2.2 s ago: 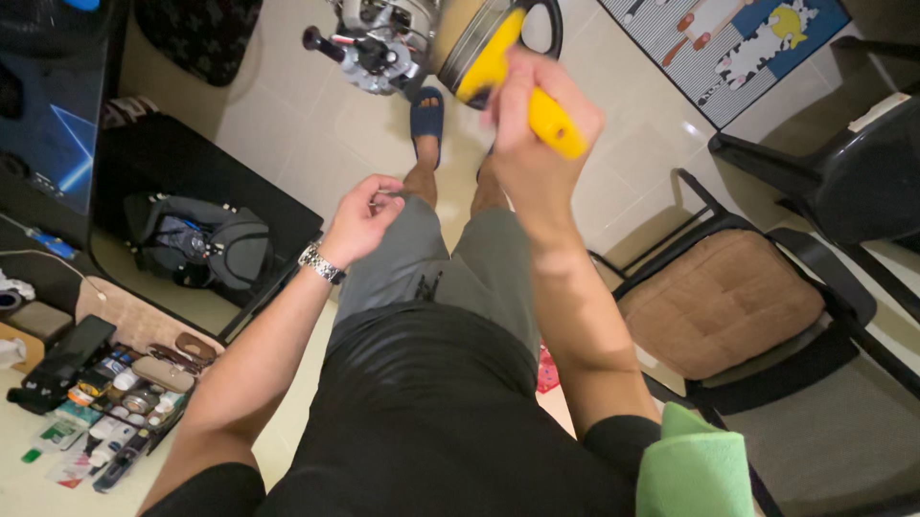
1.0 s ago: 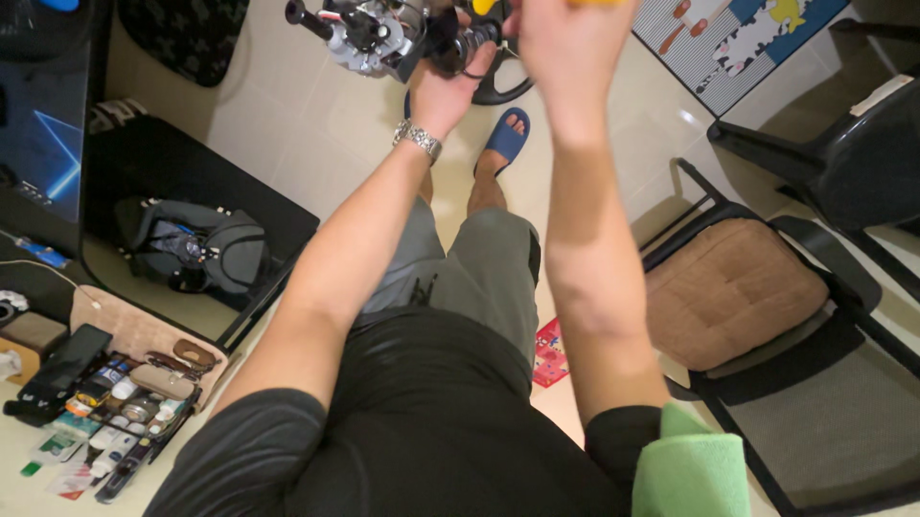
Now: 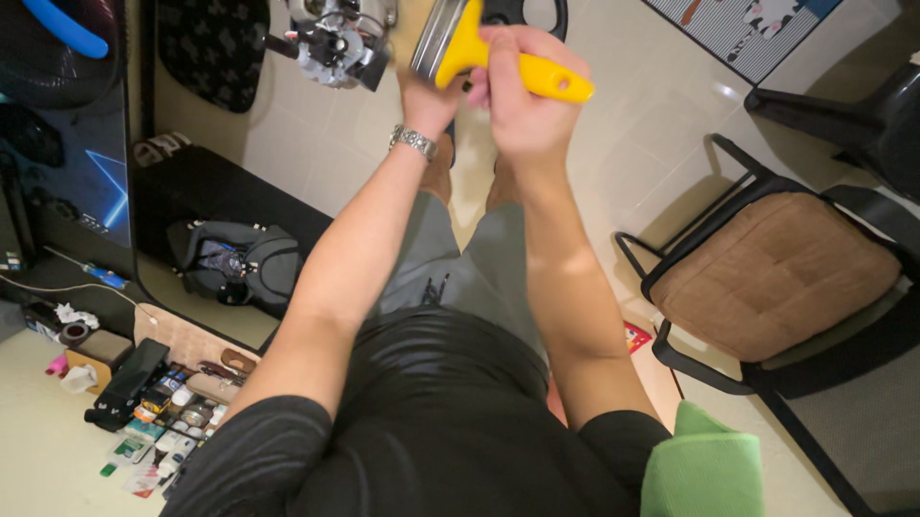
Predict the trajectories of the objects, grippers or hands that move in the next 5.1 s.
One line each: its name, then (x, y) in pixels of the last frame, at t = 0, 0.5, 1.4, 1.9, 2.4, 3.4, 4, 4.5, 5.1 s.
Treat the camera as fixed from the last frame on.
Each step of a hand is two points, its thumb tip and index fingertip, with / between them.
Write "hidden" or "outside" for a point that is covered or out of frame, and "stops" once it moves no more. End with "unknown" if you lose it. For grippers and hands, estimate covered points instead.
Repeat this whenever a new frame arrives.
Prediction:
yellow-handled paintbrush: (467, 49) (464, 71) (495, 19) (462, 4) outside (426, 37) (542, 126) (425, 109) (400, 106)
pedestal fan with exposed motor: (345, 34) (353, 33) (346, 28) (349, 25) (354, 22) (355, 19) (323, 11) outside outside
left hand: (470, 66)/(456, 43) (468, 56)/(458, 25) (474, 47)/(455, 33) (475, 46)/(460, 42) (478, 47)/(464, 42) (478, 48)/(467, 38) (371, 34)/(403, 19) outside outside
right hand: (506, 37)/(491, 32) (500, 70)/(474, 77) outside unknown

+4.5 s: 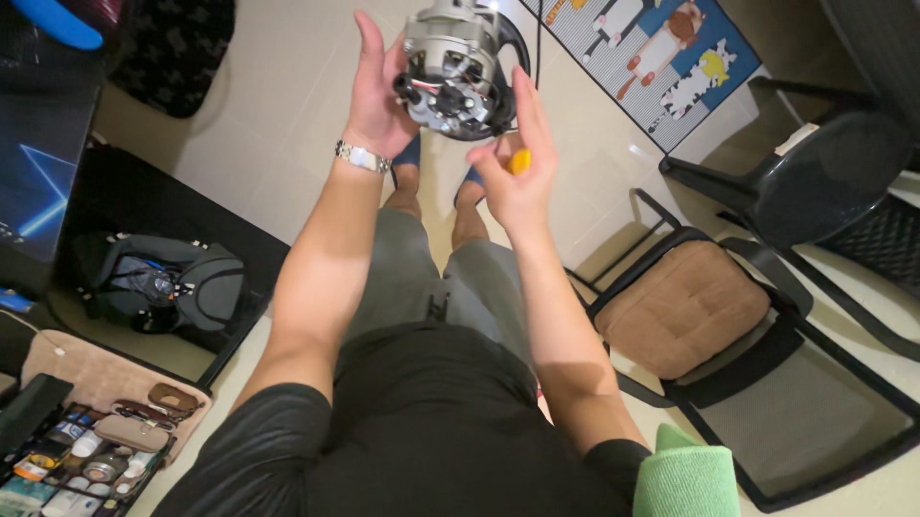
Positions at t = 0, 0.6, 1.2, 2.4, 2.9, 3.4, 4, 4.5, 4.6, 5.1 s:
yellow-handled paintbrush: (517, 161) (500, 157) (494, 138) (515, 107) (532, 87) (521, 162) (481, 173) (484, 184) (483, 187) (619, 218)
pedestal fan with exposed motor: (454, 69) (436, 61) (437, 53) (429, 46) (428, 44) (434, 52) (427, 60) (456, 80) (455, 84) (434, 113)
left hand: (354, 16)/(449, 16) (369, 27)/(433, 3) outside (373, 48)/(367, 3) (350, 58)/(342, 16) (360, 25)/(422, 31) (410, 24)/(435, 20) (455, 74)/(438, 11) (451, 76)/(431, 14) (386, 147)/(386, 142)
right hand: (474, 151)/(520, 75) (454, 150)/(501, 58) (491, 118)/(501, 41) (544, 27)/outside (549, 3)/outside (513, 110)/(509, 114) (504, 92)/(500, 114) (529, 133)/(503, 128) (526, 142)/(507, 140) (664, 208)/(627, 205)

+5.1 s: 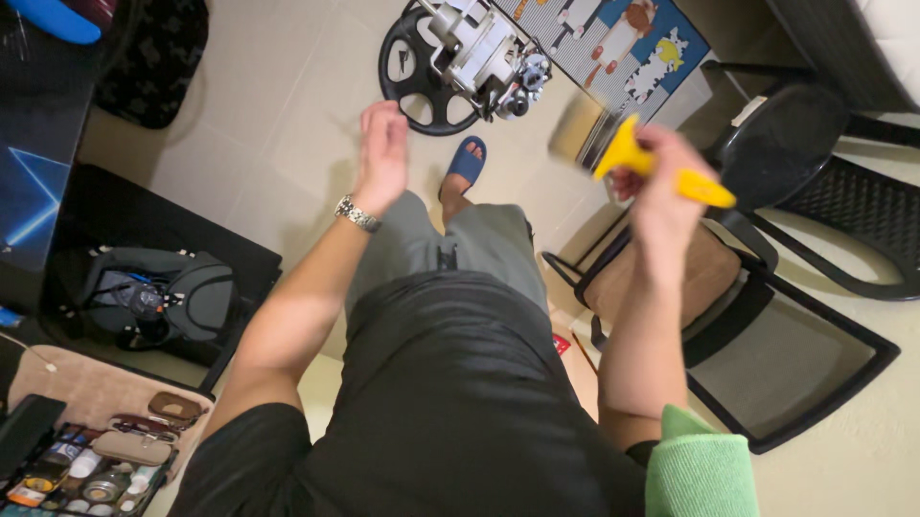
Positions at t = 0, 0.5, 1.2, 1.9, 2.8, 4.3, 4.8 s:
yellow-handled paintbrush: (627, 151) (539, 73) (601, 167) (569, 288) (425, 269) (554, 130) (530, 157)
pedestal fan with exposed motor: (486, 60) (486, 60) (486, 60) (486, 60) (490, 59) (481, 19) (509, 48)
left hand: (403, 116)/(402, 112) (444, 151)/(435, 136) (256, 75)/(385, 43) (302, 59)/(438, 73) (458, 106)/(465, 46) (513, 38)/(496, 29) (535, 58)/(523, 42)
right hand: (667, 134)/(633, 139) (561, 38)/(564, 62) (681, 194)/(631, 168) (608, 337)/(599, 303) (422, 280)/(430, 271) (547, 150)/(553, 133) (540, 188)/(545, 174)

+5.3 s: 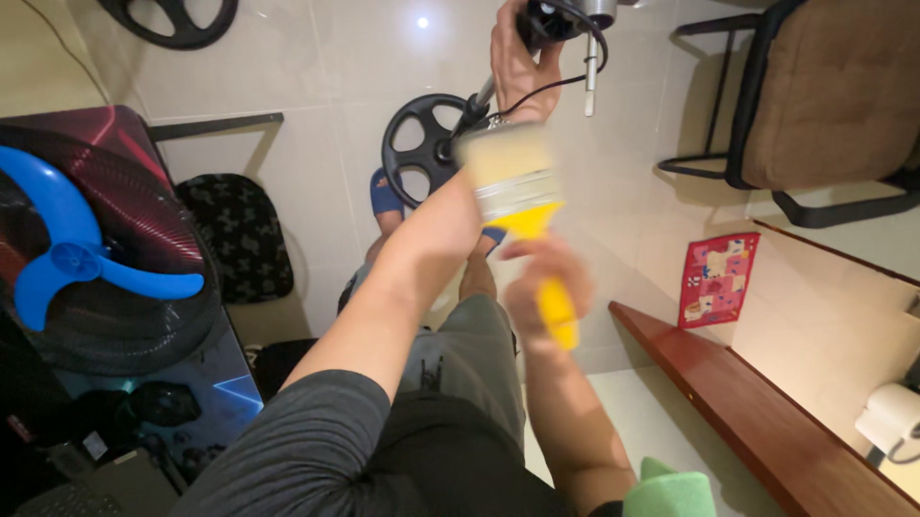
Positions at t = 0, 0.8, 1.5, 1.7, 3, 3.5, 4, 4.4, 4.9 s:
yellow-handled paintbrush: (526, 223) (605, 101) (640, 144) (659, 142) (739, 283) (669, 149) (692, 158) (632, 175) (629, 163)
pedestal fan with exposed motor: (561, 17) (593, 20) (627, 21) (633, 31) (608, 48) (514, 54) (429, 51) (386, 5) outside
left hand: (562, 34)/outside (581, 36)/(542, 4) (592, 53)/(552, 18) (595, 61)/(560, 25) (588, 102)/(555, 62) (475, 91)/(494, 87) (496, 133)/(507, 90) (538, 83)/(534, 41) (538, 95)/(533, 35)
right hand: (542, 243)/(531, 242) (608, 115)/(597, 125) (629, 158)/(643, 148) (631, 158)/(651, 153) (747, 298)/(748, 299) (680, 165)/(681, 163) (707, 188)/(719, 178) (664, 213)/(682, 203) (653, 203)/(667, 199)

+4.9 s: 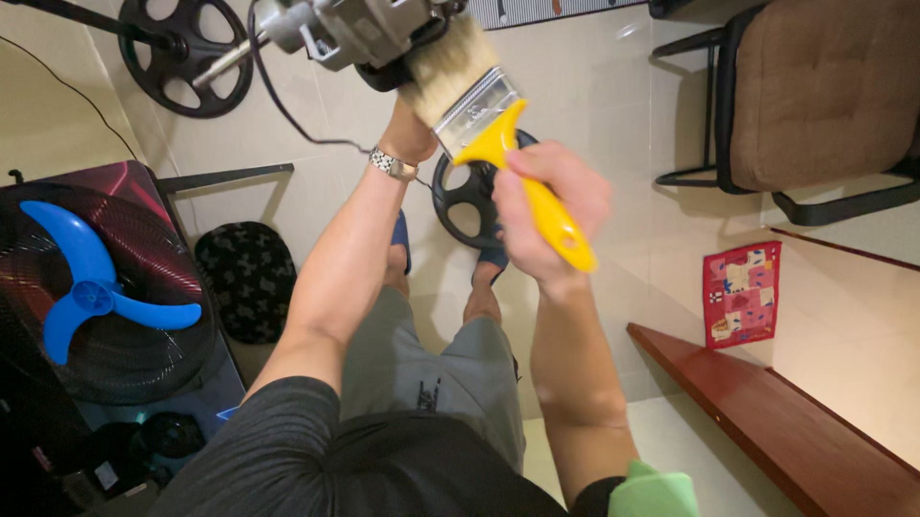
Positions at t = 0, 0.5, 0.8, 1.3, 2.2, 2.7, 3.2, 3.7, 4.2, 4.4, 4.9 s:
yellow-handled paintbrush: (492, 139) (588, 179) (563, 212) (552, 237) (568, 246) (530, 208) (472, 184) (485, 194) (488, 188) (486, 191) (532, 233)
pedestal fan with exposed motor: (371, 26) (398, 40) (411, 55) (459, 98) (504, 119) (513, 110) (523, 122) (570, 142) (570, 135) (554, 142) (539, 176)
left hand: (453, 101)/(454, 52) (429, 133)/(462, 86) (466, 130)/(466, 109) (488, 147)/(476, 112) (453, 162)/(451, 131) (396, 122)/(392, 125) (392, 127)/(391, 124) (392, 126)/(386, 124) (350, 156)/(366, 156) (355, 180)/(365, 175) (422, 216)/(428, 210)
right hand: (523, 175)/(534, 169) (599, 189)/(603, 190) (568, 222)/(574, 219) (554, 249)/(559, 245) (569, 258)/(573, 255) (519, 205)/(524, 174) (488, 163)/(486, 162) (497, 176)/(507, 157) (498, 174)/(514, 152) (498, 176)/(502, 163) (526, 209)/(527, 204)

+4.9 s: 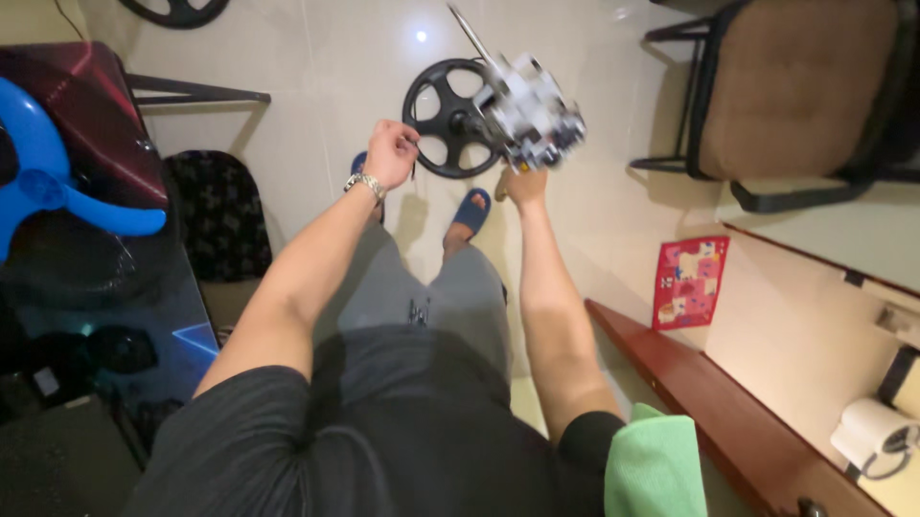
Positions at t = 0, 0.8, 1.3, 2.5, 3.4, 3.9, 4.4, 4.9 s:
yellow-handled paintbrush: (515, 174) (557, 212) (569, 188) (202, 444) (169, 476) outside stops
pedestal fan with exposed motor: (529, 112) (527, 140) (521, 113) (511, 107) stops
left hand: (408, 145)/(414, 141) (477, 169)/(472, 166) (487, 157)/(474, 149) (253, 366)/(262, 353) (214, 438)/(201, 454) (151, 440)/(122, 443) (117, 471)/(118, 418) (181, 481)/(186, 489)
right hand: (510, 154)/(511, 150) (537, 170)/(532, 163) (567, 136)/(569, 132) (334, 372)/(316, 355) (335, 326)/(335, 308) (151, 397)/(182, 388) outside (239, 363)/(227, 339)

